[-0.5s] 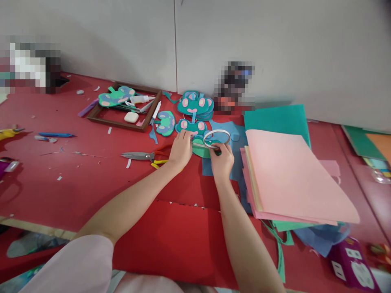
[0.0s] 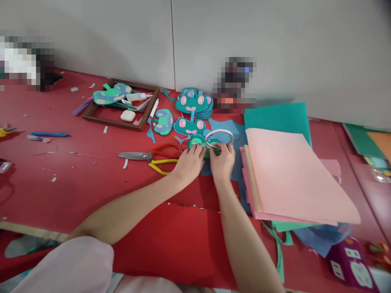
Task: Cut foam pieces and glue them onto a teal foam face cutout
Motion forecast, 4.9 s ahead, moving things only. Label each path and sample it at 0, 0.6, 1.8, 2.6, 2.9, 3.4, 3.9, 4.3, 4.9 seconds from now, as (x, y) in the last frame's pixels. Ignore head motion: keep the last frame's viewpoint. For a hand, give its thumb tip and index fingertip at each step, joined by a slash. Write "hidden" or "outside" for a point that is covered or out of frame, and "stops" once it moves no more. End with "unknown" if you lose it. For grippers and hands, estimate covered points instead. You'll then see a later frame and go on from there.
white tape roll: (219, 138) (225, 136) (225, 139) (225, 134) (234, 138) (237, 140) (231, 142) (230, 139) (234, 140)
left hand: (203, 160)/(206, 148) (203, 160)/(207, 148) (212, 159)/(213, 153) (212, 158)/(214, 151) (212, 158)/(215, 149) (213, 157)/(216, 150) (214, 158)/(216, 151) (216, 153)/(216, 151) (218, 152)/(218, 151)
right hand: (214, 148)/(213, 147) (219, 149)/(221, 146) (220, 149)/(220, 148) (220, 148)/(216, 144) (222, 144)/(221, 144) (230, 141)/(226, 144) (222, 143)/(220, 152) (222, 147)/(221, 157) (226, 146)/(225, 157)

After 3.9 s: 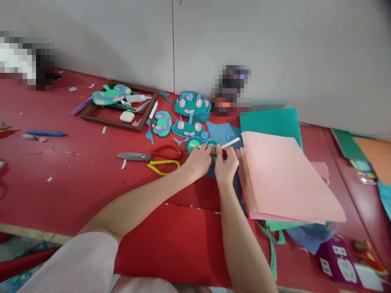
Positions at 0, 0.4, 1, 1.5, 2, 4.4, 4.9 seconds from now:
left hand: (212, 160)/(213, 153) (214, 155)/(214, 153) (215, 154)/(216, 153) (211, 148)/(212, 151) (213, 154)/(211, 160) unknown
right hand: (220, 146)/(217, 154) (220, 149)/(219, 159) (223, 148)/(222, 158) (225, 146)/(222, 156) (227, 144)/(222, 153) (229, 147)/(225, 155) (228, 147)/(224, 157)

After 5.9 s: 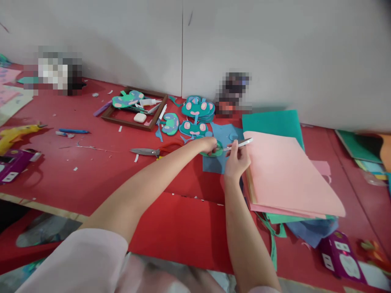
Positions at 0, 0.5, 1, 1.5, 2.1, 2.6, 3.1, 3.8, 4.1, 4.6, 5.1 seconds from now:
white tape roll: (241, 144) (238, 143) (224, 142) (240, 149) (226, 146) (225, 144) (223, 142) stops
left hand: (215, 150)/(214, 155) (208, 157)/(209, 163) (207, 152)/(208, 154) (200, 146)/(200, 149) (196, 147)/(196, 148) (199, 148)/(196, 147) (199, 149)/(192, 149) (196, 146)/(194, 149) (195, 146)/(194, 148) (195, 146)/(195, 147) (195, 146)/(196, 145)
right hand: (238, 142)/(229, 147) (235, 141)/(228, 147) (225, 142)/(221, 149) (222, 144)/(220, 142) (213, 148)/(212, 148) stops

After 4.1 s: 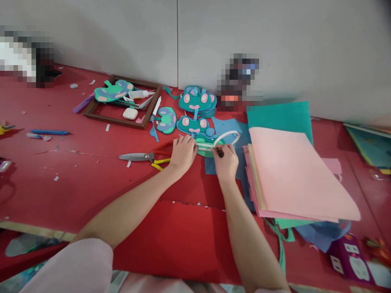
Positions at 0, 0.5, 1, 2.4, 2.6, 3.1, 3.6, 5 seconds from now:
white tape roll: (227, 140) (228, 140) (226, 139) (225, 140) (225, 139) (231, 143) (225, 137) (236, 140)
left hand: (195, 146)/(194, 148) (195, 145)/(195, 147) (195, 146)/(196, 144) (192, 147)/(195, 146) (198, 151)/(204, 146) (207, 163)/(204, 146) (208, 165)/(210, 150) (206, 157)/(213, 147)
right hand: (214, 148)/(214, 149) (214, 148)/(215, 149) (214, 148)/(215, 149) (213, 148)/(214, 150) (214, 149)/(214, 150) (218, 148)/(216, 149) (218, 151)/(217, 150) (224, 148)/(224, 148)

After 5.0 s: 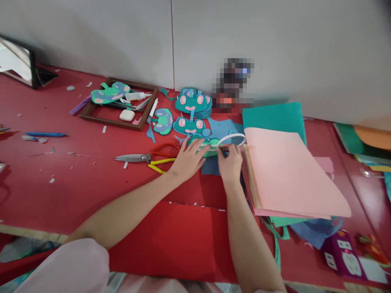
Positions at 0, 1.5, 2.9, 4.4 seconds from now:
white tape roll: (232, 141) (224, 141) (230, 140) (230, 141)
left hand: (203, 157)/(209, 147) (196, 156)/(201, 149) (210, 160)/(212, 151) (216, 158)/(218, 153)
right hand: (219, 148)/(220, 149) (215, 149)/(215, 148) (223, 141)/(222, 147) (227, 146)/(220, 152)

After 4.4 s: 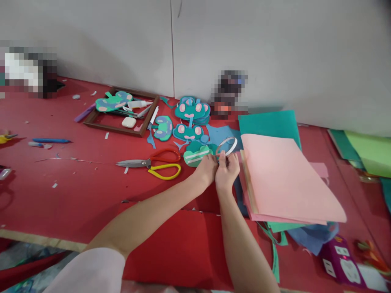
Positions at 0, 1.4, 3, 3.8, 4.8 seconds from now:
white tape roll: (227, 147) (224, 146) (234, 141) (224, 149) (204, 134)
left hand: (214, 164)/(216, 159) (209, 157)/(208, 164) unknown
right hand: (223, 153)/(218, 158) (226, 148)/(220, 155) (234, 150)/(225, 154) (230, 148)/(223, 155) (238, 144)/(225, 150)

